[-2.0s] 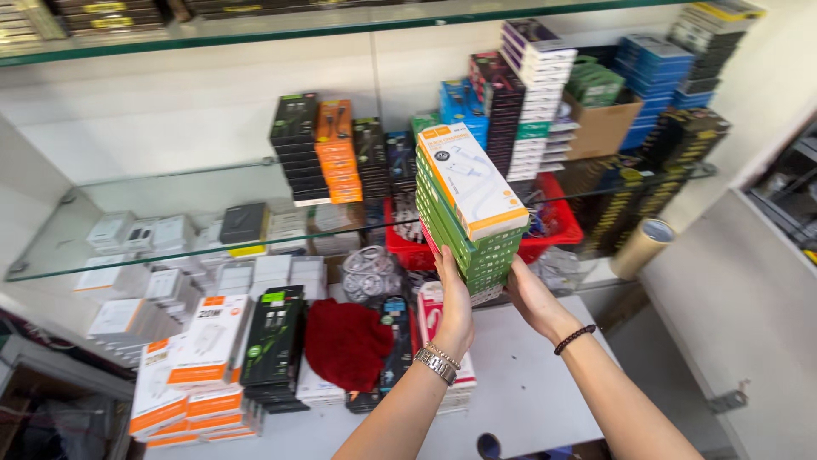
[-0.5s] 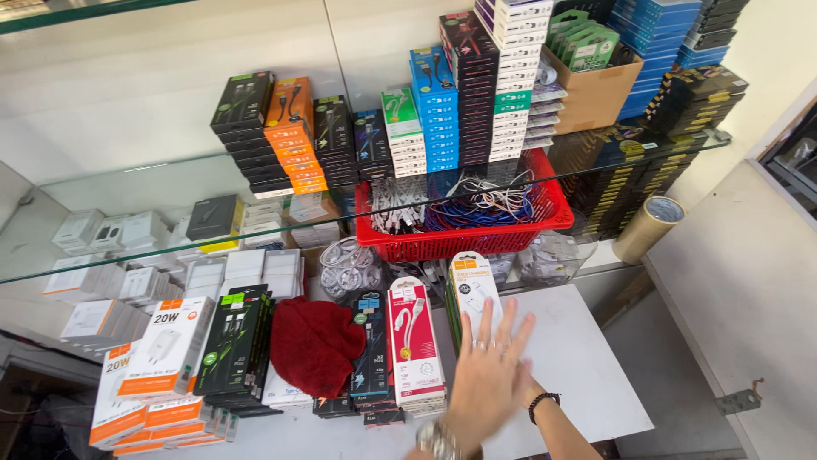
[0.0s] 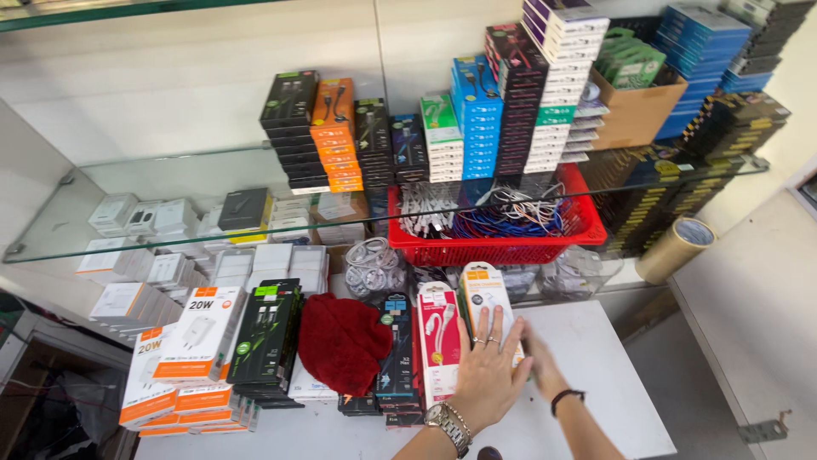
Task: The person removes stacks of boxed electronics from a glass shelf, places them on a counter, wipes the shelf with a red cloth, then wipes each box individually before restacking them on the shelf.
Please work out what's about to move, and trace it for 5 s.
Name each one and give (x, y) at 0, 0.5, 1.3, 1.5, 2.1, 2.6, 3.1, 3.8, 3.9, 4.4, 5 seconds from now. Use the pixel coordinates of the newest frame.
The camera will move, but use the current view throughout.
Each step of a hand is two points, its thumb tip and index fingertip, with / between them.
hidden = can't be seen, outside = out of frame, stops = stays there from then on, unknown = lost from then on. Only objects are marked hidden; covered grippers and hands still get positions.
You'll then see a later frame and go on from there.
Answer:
stack of wide black-and-green cable boxes: (295, 130) (295, 130) (295, 130) (298, 128) (288, 169) (455, 196) (588, 294) (530, 342) (530, 341) (514, 328) (534, 329)
left hand: (528, 360)/(515, 316) (316, 208)/(310, 200) (266, 162)/(282, 171) (283, 147)/(315, 162) (290, 205)/(307, 200) (437, 231)/(434, 223) (563, 333)/(542, 316) (528, 408)/(530, 410) (570, 421)/(573, 426) (537, 394)/(533, 351) (370, 201)/(359, 193)
right hand: (520, 329)/(513, 319) (407, 204)/(394, 207) (354, 178)/(358, 185) (354, 165)/(358, 172) (366, 203)/(358, 205) (515, 235)/(486, 234) (629, 342)/(598, 332) (570, 370)/(544, 364) (565, 367)/(545, 362) (536, 364)/(521, 355) (477, 218)/(464, 219)

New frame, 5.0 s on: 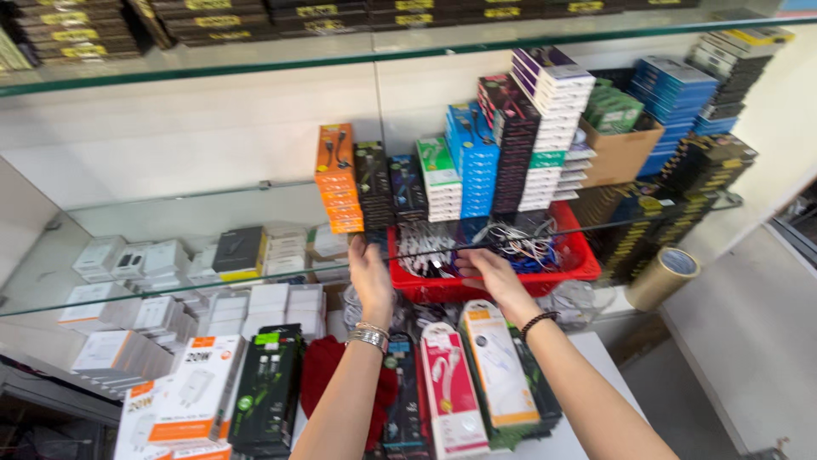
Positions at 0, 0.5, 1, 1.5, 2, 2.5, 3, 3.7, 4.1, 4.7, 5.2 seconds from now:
stack of orange cable boxes: (338, 176) (353, 181) (342, 186) (338, 188) (353, 218) (459, 270) (607, 326) (560, 371) (558, 360) (560, 346) (560, 346)
left hand: (371, 242)/(358, 233) (304, 216)/(344, 217) (281, 190)/(305, 213) (313, 174)/(348, 188) (333, 221)/(368, 219) (455, 284)/(449, 278) (581, 335)/(565, 330) (545, 407)/(548, 407) (583, 404)/(576, 419) (398, 249)/(400, 248) (368, 197)/(370, 216)
right hand: (475, 255)/(461, 256) (413, 238)/(406, 240) (371, 213)/(376, 223) (359, 185)/(343, 191) (388, 221)/(366, 230) (509, 267)/(474, 268) (642, 342)/(605, 329) (585, 391)/(555, 391) (570, 366)/(548, 368) (477, 234)/(458, 238) (431, 230)/(423, 239)

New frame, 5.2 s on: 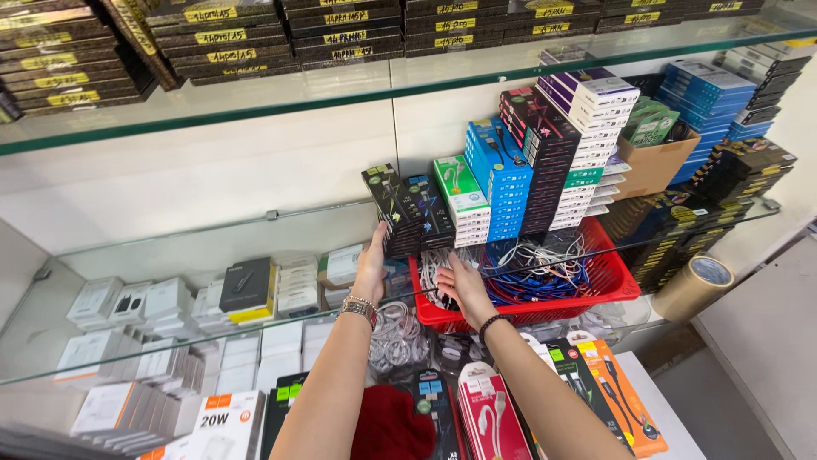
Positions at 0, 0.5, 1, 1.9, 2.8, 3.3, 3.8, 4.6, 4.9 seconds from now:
stack of narrow black cable boxes: (393, 208) (396, 209) (391, 220) (544, 303) (633, 405) (659, 409) (659, 409) (659, 409) hidden
red cloth: (393, 425) (393, 425) (393, 425) (393, 425) (393, 425) (393, 425) (393, 425) (364, 288) (342, 268)
left hand: (383, 222)/(383, 240) (403, 214)/(388, 240) (393, 230)/(359, 239) (503, 278)/(532, 285) (624, 428)/(594, 379) (605, 359)/(577, 328) (412, 317)/(398, 303) (305, 308)/(304, 302) (324, 297)/(317, 279)
right hand: (451, 252)/(442, 261) (467, 264)/(459, 265) (461, 264)/(455, 266) (543, 300)/(520, 293) (621, 401)/(600, 401) (582, 327)/(573, 312) (425, 325)/(419, 320) (389, 266)/(413, 240) (344, 295)/(351, 243)

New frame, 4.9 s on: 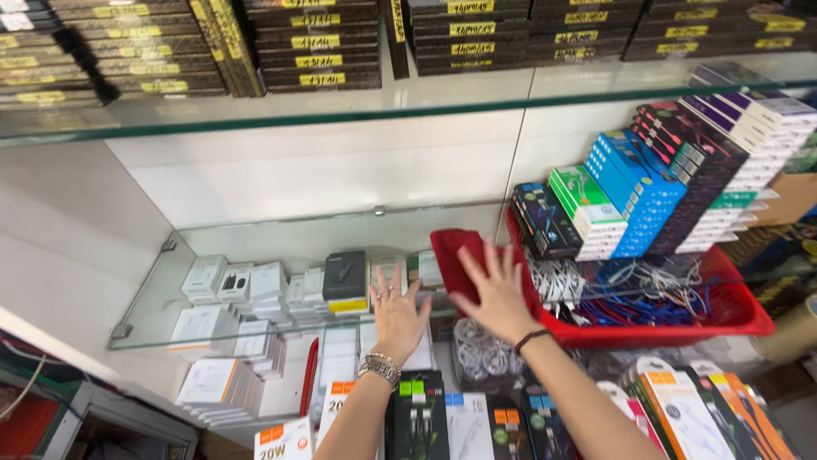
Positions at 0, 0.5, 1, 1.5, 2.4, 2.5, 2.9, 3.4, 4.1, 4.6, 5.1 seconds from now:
red cloth: (479, 271) (488, 236) (485, 242) (457, 255) (227, 314) (270, 287) (294, 254) (212, 248) (394, 268) (412, 272) (480, 261)
left hand: (428, 298)/(420, 279) (413, 288)/(392, 264) (413, 283)/(384, 255) (355, 275)/(332, 250) (191, 282)/(199, 267) (194, 280)/(203, 267) (209, 281)/(197, 268) (204, 280)/(177, 265) (305, 265)/(293, 238) (377, 273)/(357, 250) (364, 274)/(348, 255)
right hand: (453, 298)/(462, 247) (450, 234)/(461, 212) (443, 253)/(444, 226) (425, 256)/(438, 228) (236, 337)/(225, 312) (285, 299)/(274, 279) (278, 264)/(285, 239) (198, 279)/(196, 252) (374, 277)/(378, 258) (393, 291)/(390, 264) (448, 274)/(451, 245)

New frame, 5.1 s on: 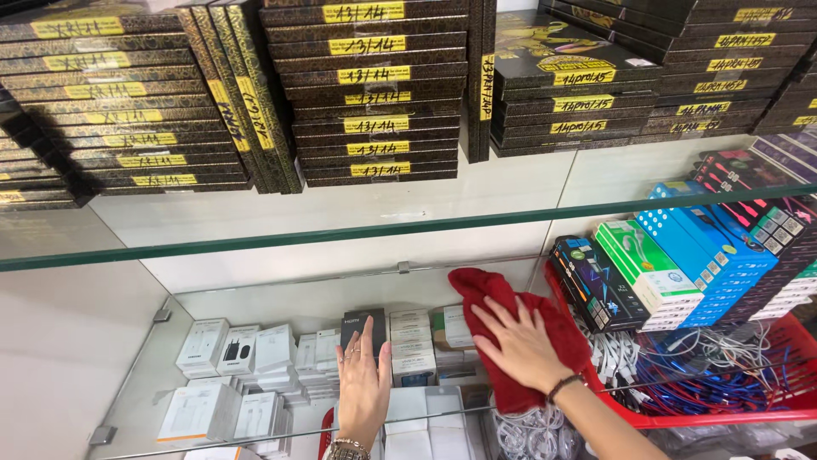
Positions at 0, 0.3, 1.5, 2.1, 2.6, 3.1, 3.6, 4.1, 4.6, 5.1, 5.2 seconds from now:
red cloth: (521, 332) (529, 303) (305, 341) (368, 320) (330, 400) (405, 389) (492, 315) (383, 317) (232, 358) (427, 375) (377, 400)
left hand: (386, 344)/(366, 319) (379, 343)/(362, 322) (214, 376)/(186, 347) (218, 378)/(188, 350) (241, 373)/(221, 348) (331, 393)/(319, 357) (313, 386)/(289, 349) (222, 365)/(200, 337) (194, 377)/(150, 349) (283, 453)/(251, 421) outside/(278, 452)
right hand: (477, 337)/(479, 301) (494, 301)/(499, 273) (267, 353)/(266, 329) (343, 322)/(342, 300) (312, 414)/(299, 387) (385, 399)/(380, 370) (453, 307)/(469, 281) (357, 324)/(350, 302) (195, 396)/(183, 367) (408, 371)/(409, 353) (374, 399)/(375, 386)

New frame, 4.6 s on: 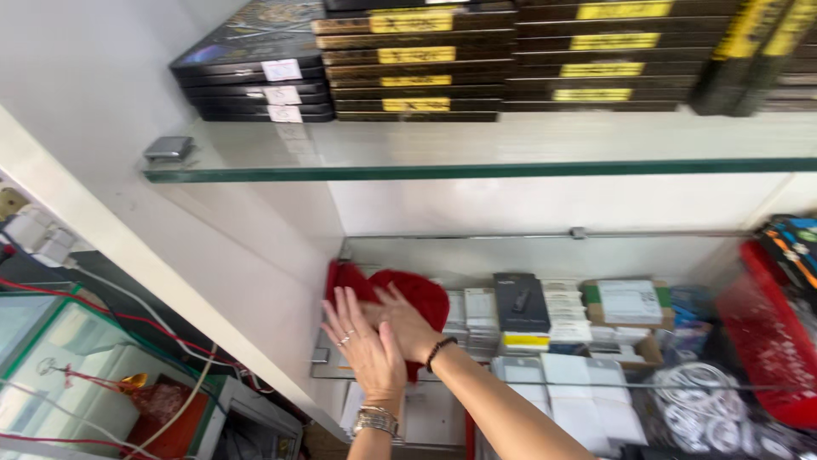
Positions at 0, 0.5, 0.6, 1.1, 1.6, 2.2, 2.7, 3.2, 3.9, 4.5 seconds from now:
red cloth: (393, 307) (602, 350) (550, 368) outside outside outside outside outside outside outside
white-and-orange 20W charger box: outside outside outside outside outside outside outside outside outside (439, 441)
left hand: (384, 320)/(346, 288) (465, 404)/(434, 369) (489, 440)/(449, 402) outside outside outside outside/(509, 447) outside/(541, 449) outside/(499, 438) (437, 416)/(412, 402)
right hand: (364, 338)/(351, 309) (579, 344)/(580, 325) (549, 367)/(545, 354) outside outside outside outside outside outside outside

